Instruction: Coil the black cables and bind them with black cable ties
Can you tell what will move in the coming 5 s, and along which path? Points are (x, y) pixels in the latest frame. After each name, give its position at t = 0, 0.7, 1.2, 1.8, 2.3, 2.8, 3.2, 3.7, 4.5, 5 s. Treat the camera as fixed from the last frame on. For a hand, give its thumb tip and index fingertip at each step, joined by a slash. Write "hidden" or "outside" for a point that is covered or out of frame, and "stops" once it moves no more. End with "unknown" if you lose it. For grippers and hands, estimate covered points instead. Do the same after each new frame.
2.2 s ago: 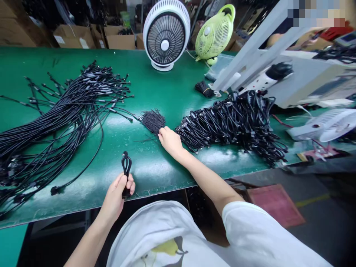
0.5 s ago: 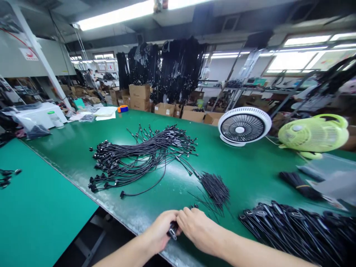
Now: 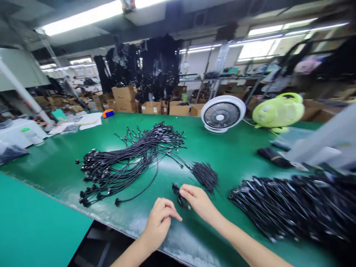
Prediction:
black cable: (181, 197) (172, 214) (180, 206) (275, 195) hidden hidden hidden hidden hidden hidden
black cable: (157, 171) (157, 171) (157, 171) (157, 171) (157, 171) (145, 163) (139, 159) (154, 189) (157, 177) (157, 177)
bunch of loose black cables: (132, 154) (132, 154) (132, 154) (132, 154) (132, 154) (132, 154) (132, 154) (132, 154) (132, 152) (132, 137)
left hand: (172, 215)/(181, 219) (170, 201)/(182, 218) (180, 208)/(183, 202) unknown
right hand: (180, 193)/(182, 204) (178, 204)/(180, 215) (182, 210)/(176, 212) (283, 207)/(278, 194) (274, 205)/(279, 193) (153, 152)/(154, 153) (154, 145)/(154, 149) (163, 160)/(161, 163) (152, 154)/(148, 155) (132, 141)/(130, 140)

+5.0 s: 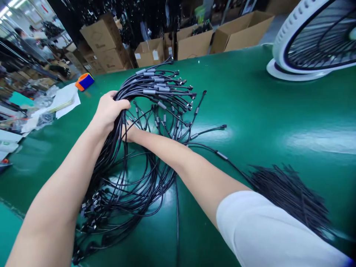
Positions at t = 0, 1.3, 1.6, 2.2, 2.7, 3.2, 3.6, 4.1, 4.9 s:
black cable: (177, 204) (173, 234) outside outside outside outside outside outside outside
bunch of loose black cables: (114, 137) (121, 160) stops
left hand: (127, 105)/(125, 99) outside/(169, 266) unknown
right hand: (121, 134)/(118, 131) (182, 200)/(170, 192) (187, 195)/(191, 203) (160, 240)/(168, 240) outside outside unknown

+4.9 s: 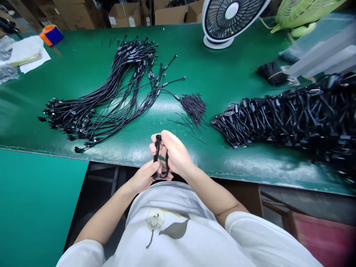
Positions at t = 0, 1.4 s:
black cable: (159, 158) (177, 149)
left hand: (160, 161)/(161, 169) (177, 157)/(174, 165)
right hand: (161, 129)/(156, 137) (181, 125)/(172, 136)

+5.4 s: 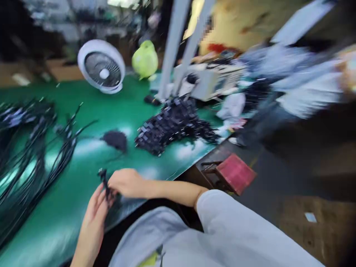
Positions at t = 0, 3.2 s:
right hand: (110, 188)/(111, 193) (126, 182)/(123, 184)

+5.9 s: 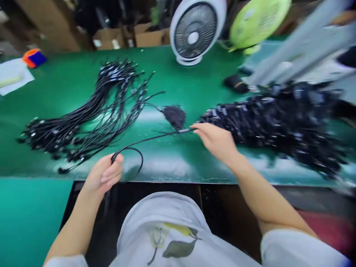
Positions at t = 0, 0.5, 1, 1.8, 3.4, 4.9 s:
black cable: (139, 143) (141, 155) (143, 158) (151, 165) (145, 151) hidden
left hand: (114, 162)/(117, 164) (137, 159)/(144, 160) (140, 161)/(143, 175) (152, 166)/(158, 168) (148, 154)/(151, 157) unknown
right hand: (194, 132)/(188, 128) (155, 175)/(154, 177) (153, 140)/(157, 151) (147, 139)/(144, 147) (174, 135)/(173, 135) unknown

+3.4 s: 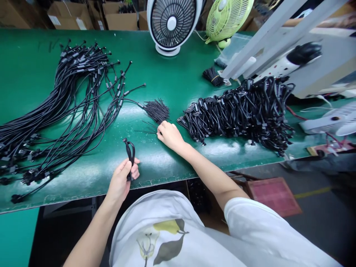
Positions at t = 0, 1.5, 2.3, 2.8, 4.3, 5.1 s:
black cable: (130, 157) hidden (140, 147) (127, 161) (141, 162) (143, 166)
black cable tie: (155, 131) hidden hidden hidden (144, 162) (145, 165)

